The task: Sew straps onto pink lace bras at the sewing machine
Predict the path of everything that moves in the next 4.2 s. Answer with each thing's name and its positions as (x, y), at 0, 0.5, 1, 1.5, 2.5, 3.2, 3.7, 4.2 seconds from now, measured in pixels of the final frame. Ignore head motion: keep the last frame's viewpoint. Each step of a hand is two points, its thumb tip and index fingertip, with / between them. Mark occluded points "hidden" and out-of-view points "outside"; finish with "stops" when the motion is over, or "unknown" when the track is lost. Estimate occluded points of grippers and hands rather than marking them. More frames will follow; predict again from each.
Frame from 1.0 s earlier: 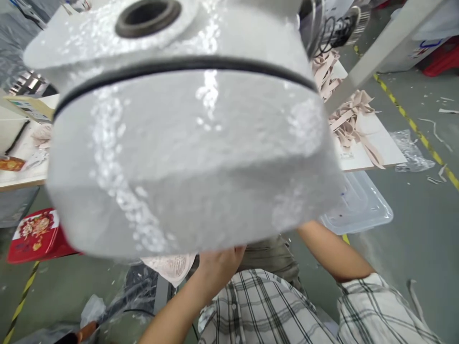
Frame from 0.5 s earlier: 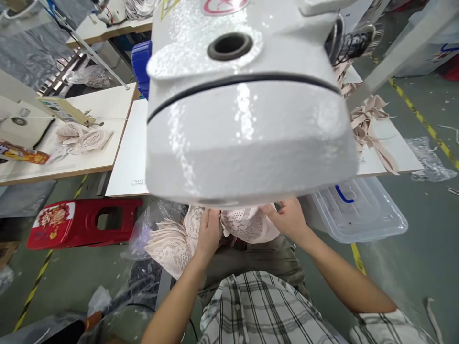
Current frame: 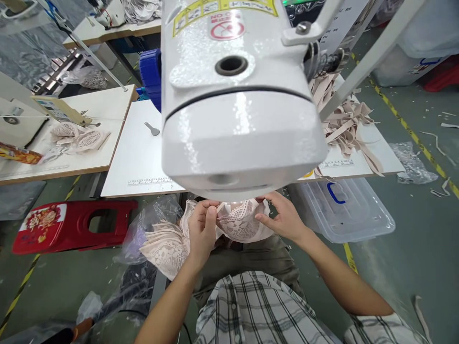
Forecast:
pink lace bra: (241, 221) (248, 231) (244, 236) (238, 233) (252, 243) (241, 217) (241, 228) (228, 224)
pink bra strap: hidden (219, 230) (123, 206) (190, 216) (239, 232) (238, 226) (248, 242) (239, 229)
left hand: (214, 205)/(218, 207) (215, 200)/(228, 209) (106, 190)/(113, 201) (186, 202)/(191, 214) (240, 234)/(231, 241) (237, 224)/(238, 220) (245, 243)/(246, 250) (238, 228)/(237, 230)
right hand: (255, 214)/(254, 201) (268, 227)/(267, 236) (273, 236)/(278, 244) (252, 229)/(254, 230) (242, 231)/(246, 233) (240, 229)/(241, 229) (252, 238)/(254, 238) (242, 231)/(238, 232)

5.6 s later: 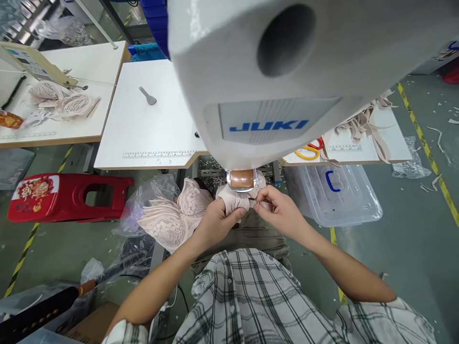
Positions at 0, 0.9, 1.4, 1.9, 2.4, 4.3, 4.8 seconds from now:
pink lace bra: (237, 199) (241, 201) (243, 216) (217, 182) (219, 182) (207, 194) (207, 193)
pink bra strap: (255, 203) (259, 210) (273, 208) (253, 177) hidden hidden hidden
left hand: (243, 208)/(240, 212) (252, 202)/(243, 206) (193, 218)/(216, 182) (235, 204)/(244, 188) (236, 198)/(248, 180) (243, 193)/(241, 179) (243, 193)/(242, 175)
right hand: (255, 206)/(257, 205) (249, 205)/(248, 206) (254, 202)/(250, 202) (254, 180)/(267, 178) (252, 175)/(247, 179) unknown

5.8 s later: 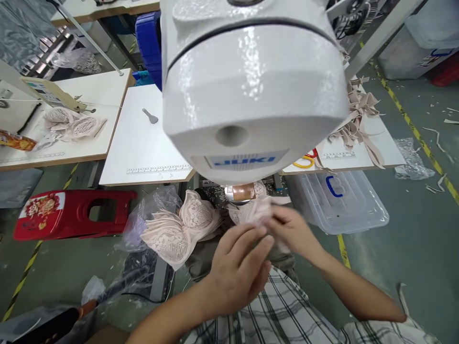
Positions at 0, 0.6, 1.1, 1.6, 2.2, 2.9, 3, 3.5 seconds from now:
pink lace bra: (252, 214) (228, 214) (244, 206) (240, 209) (234, 211) (226, 207) stops
pink bra strap: (278, 201) (238, 215) (238, 219) (228, 227) (227, 219) (221, 215) stops
red and yellow scissors: (304, 161) (304, 161) (304, 161) (301, 172) (253, 233) (248, 233) (244, 230) (250, 226)
left hand: (266, 258)/(273, 235) (241, 213)/(238, 227) (241, 206)/(236, 220) (235, 206)/(235, 218) (233, 212)/(233, 223) (226, 210)/(224, 222) (226, 210)/(226, 222) (221, 209)/(220, 223)
right hand: (263, 222)/(263, 229) (244, 213)/(242, 208) (255, 199)/(250, 200) (302, 171)/(306, 169) (261, 235)/(258, 223) (259, 238)/(256, 223) (254, 236)/(252, 221) (261, 227)/(259, 220)

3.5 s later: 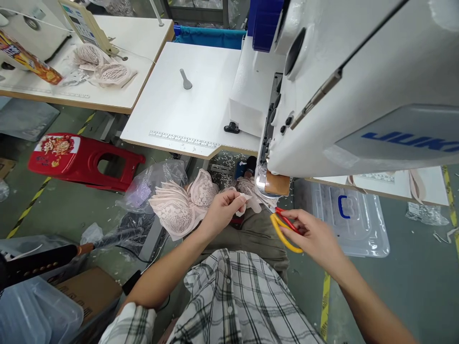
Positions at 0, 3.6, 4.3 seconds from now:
pink lace bra: (250, 196) (255, 186) (266, 187)
red and yellow scissors: (281, 222) hidden (378, 159)
left hand: (248, 196)/(242, 210) (274, 204)/(285, 183) (276, 207)/(275, 174)
right hand: (282, 225)/(279, 218) (304, 161)/(297, 162) (298, 171)/(292, 167)

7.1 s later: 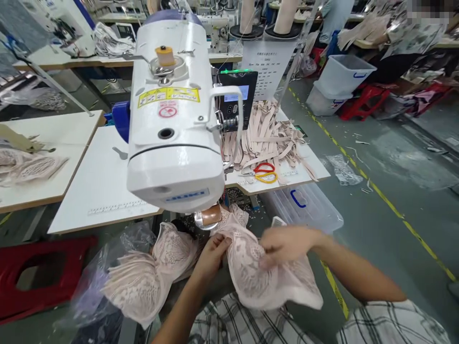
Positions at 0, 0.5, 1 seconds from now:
pink lace bra: (258, 263) (244, 241) (231, 235)
pink bra strap: hidden (266, 140) (243, 200)
left hand: (234, 237)/(231, 246) (244, 247)/(236, 262) (222, 234)/(227, 219)
right hand: (252, 196)/(246, 192) (264, 131)/(268, 138) (238, 183)/(243, 178)

